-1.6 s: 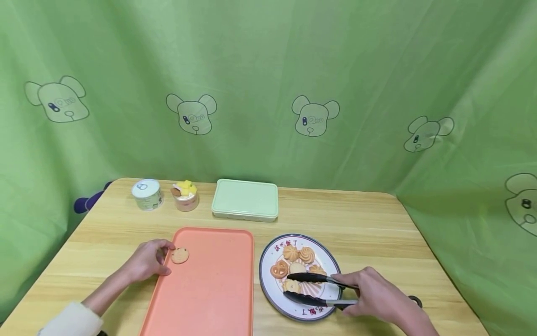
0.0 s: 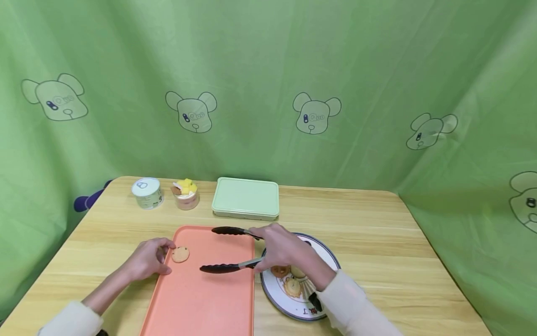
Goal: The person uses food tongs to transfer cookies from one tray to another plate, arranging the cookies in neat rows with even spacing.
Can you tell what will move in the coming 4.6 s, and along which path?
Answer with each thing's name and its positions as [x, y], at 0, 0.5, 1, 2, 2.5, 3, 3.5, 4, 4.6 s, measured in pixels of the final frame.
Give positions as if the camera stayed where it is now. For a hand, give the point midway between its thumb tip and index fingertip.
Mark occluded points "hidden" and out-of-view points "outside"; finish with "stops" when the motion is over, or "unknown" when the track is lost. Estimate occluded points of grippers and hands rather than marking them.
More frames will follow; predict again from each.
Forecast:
metal food tongs with black tips: [256, 248] [229, 248] [221, 250] [240, 250] [273, 249] [309, 261] [348, 279] [369, 297] [372, 294]
round cookie with dark specks: [180, 254] [180, 254] [180, 254] [199, 251] [232, 248] [262, 254] [291, 269] [310, 284] [311, 289]
right hand: [264, 249] [239, 250] [231, 252] [250, 250] [285, 249] [319, 260] [351, 278] [373, 295] [375, 291]

